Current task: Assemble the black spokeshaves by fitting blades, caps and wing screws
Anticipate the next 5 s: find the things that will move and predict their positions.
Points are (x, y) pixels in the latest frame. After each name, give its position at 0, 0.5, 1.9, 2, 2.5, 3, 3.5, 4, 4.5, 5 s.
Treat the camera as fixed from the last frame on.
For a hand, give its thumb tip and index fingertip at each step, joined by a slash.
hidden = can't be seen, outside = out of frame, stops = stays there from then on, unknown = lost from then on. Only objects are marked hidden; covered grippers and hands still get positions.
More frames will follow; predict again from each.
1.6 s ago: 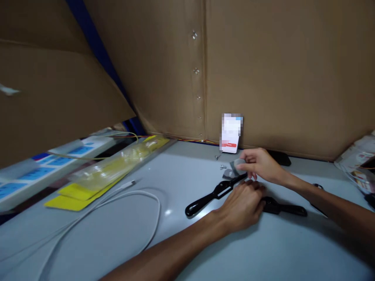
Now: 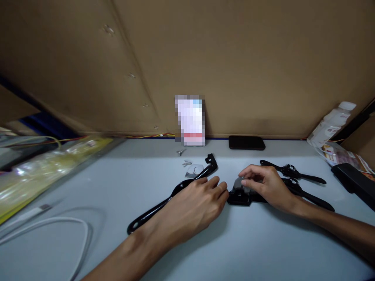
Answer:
black spokeshave: (239, 197) (239, 198) (242, 197) (242, 197) (244, 199) (254, 216) (254, 215) (259, 220) (256, 221) (260, 220)
silver wing screw: (187, 163) (187, 163) hidden hidden (257, 187) (252, 202) (251, 202) (255, 211) (257, 211) (258, 212)
left hand: (211, 197)/(218, 203) (208, 201)/(218, 204) (253, 261)/(247, 251) (246, 237)/(241, 226) (227, 202)/(229, 205) (238, 212)/(241, 220) (231, 216)/(240, 225) (236, 226)/(253, 219) (236, 223)/(255, 216) (233, 221)/(255, 217)
right hand: (241, 182)/(237, 180) (241, 185)/(233, 189) (192, 157)/(189, 162) (196, 152)/(194, 156) (255, 186)/(257, 190) (253, 199)/(254, 207) (255, 200)/(254, 212) (256, 204)/(258, 213) (255, 205)/(250, 212) (258, 206)/(260, 214)

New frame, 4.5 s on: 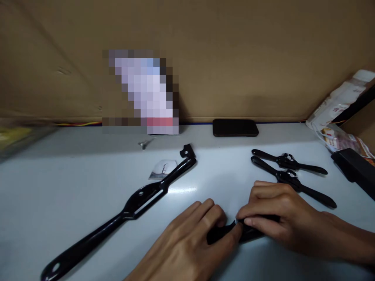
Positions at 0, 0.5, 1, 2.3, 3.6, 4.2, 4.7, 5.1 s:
black spokeshave: (246, 230) (252, 229) (249, 228) (247, 225) (243, 223) stops
left hand: (219, 238)/(244, 225) (215, 236)/(245, 226) (219, 238)/(245, 226) (216, 238)/(242, 225) (218, 225)/(238, 217) (216, 223)/(236, 217) (216, 223)/(236, 221) (220, 226)/(238, 221)
right hand: (244, 213)/(237, 224) (249, 211)/(251, 223) (249, 218)/(263, 236) (250, 218)/(265, 237) (251, 219)/(250, 228) (249, 217)/(258, 235) (247, 216)/(253, 221) (243, 217)/(252, 224)

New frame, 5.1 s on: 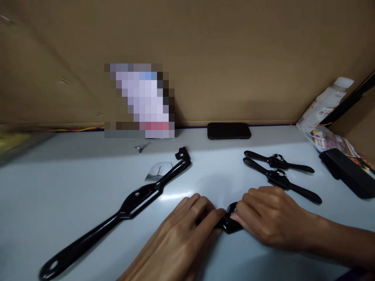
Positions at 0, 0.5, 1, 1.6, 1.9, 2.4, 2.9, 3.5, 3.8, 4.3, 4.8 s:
black spokeshave: (232, 219) (231, 224) (257, 177) (255, 182) stops
black spokeshave: (141, 201) (141, 201) (132, 197) (214, 222) (215, 221) (207, 236) (220, 228) (219, 231) (214, 237) (210, 243) (211, 241)
slotted steel blade: (158, 172) (158, 172) (158, 172) (158, 172) (155, 170) (206, 168) (220, 219) (221, 222) (218, 225) stops
left hand: (212, 223)/(229, 217) (214, 227)/(228, 225) (156, 184)/(146, 184) (226, 228)/(217, 220) (228, 230)/(217, 217) (179, 236)/(191, 219) (182, 228)/(186, 235) (213, 232)/(191, 221) (217, 232)/(193, 219) stops
right hand: (234, 214)/(243, 220) (252, 217)/(240, 228) (270, 173)/(257, 173) (199, 160)/(195, 158) (161, 178)/(173, 164) (208, 163)/(208, 160) (222, 204)/(223, 214) (225, 190)/(220, 198) (200, 157)/(193, 159) (147, 150)/(143, 155) (219, 168)/(215, 175)

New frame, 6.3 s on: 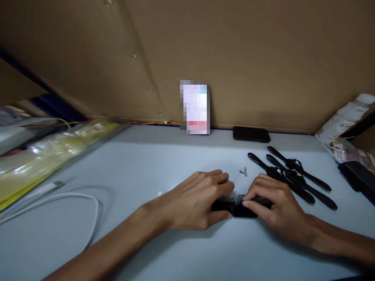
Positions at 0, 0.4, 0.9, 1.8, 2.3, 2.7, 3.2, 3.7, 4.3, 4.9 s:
silver wing screw: (244, 171) (244, 171) (253, 175) hidden hidden (250, 200) (252, 201) (250, 202) (251, 201) (248, 202)
left hand: (227, 212)/(220, 204) (227, 214)/(222, 202) (227, 206)/(227, 208) (229, 203)/(225, 211) (230, 203)/(227, 210) (231, 208)/(251, 201) (234, 206)/(250, 200) stops
right hand: (242, 200)/(244, 210) (249, 171)/(245, 169) (254, 176)/(252, 181) (251, 194)/(249, 202) (252, 197)/(248, 205) (251, 195)/(253, 204) (256, 195)/(251, 203) (259, 208)/(256, 215) (258, 204)/(258, 214) (258, 201)/(256, 209)

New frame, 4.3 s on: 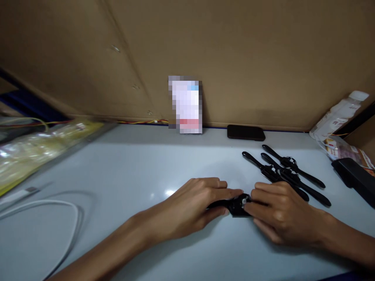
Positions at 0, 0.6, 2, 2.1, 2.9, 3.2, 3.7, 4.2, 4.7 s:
black spokeshave: (242, 207) (240, 206) (242, 206) (242, 206) (241, 208) (241, 207) (238, 209) (243, 203) (245, 189)
small black blade cap: (242, 205) (240, 205) (241, 204) (241, 204) (241, 206) (241, 205) (243, 203) (244, 200) (246, 188)
silver wing screw: (244, 201) (241, 202) (240, 200) (240, 199) (241, 202) (240, 202) (242, 199) (244, 197) (247, 184)
left hand: (226, 206)/(243, 198) (225, 205)/(242, 198) (220, 210)/(218, 222) (222, 211)/(218, 221) (229, 209)/(230, 210) (226, 207)/(228, 210) (226, 207)/(223, 214) (231, 204)/(238, 194) (233, 187)/(235, 182)
right hand: (251, 204)/(251, 214) (252, 200)/(250, 209) (264, 203)/(256, 207) (261, 203)/(256, 207) (257, 212)/(246, 205) (258, 211)/(245, 201) (248, 202)/(241, 207) (259, 168)/(262, 175) (280, 160)/(281, 159)

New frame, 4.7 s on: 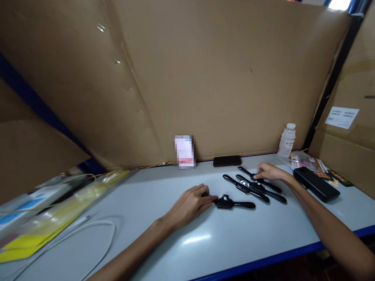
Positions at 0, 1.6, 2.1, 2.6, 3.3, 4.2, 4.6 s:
black spokeshave: (224, 203) (218, 213) stops
small black blade cap: (225, 201) hidden hidden (218, 212) stops
silver wing screw: (225, 198) hidden hidden (218, 210) stops
left hand: (213, 201)/(218, 199) (222, 228)/(219, 209) (214, 218)/(220, 211) (213, 220)/(218, 207) (213, 217)/(218, 206) stops
right hand: (255, 177)/(257, 176) (223, 203)/(216, 204) unknown

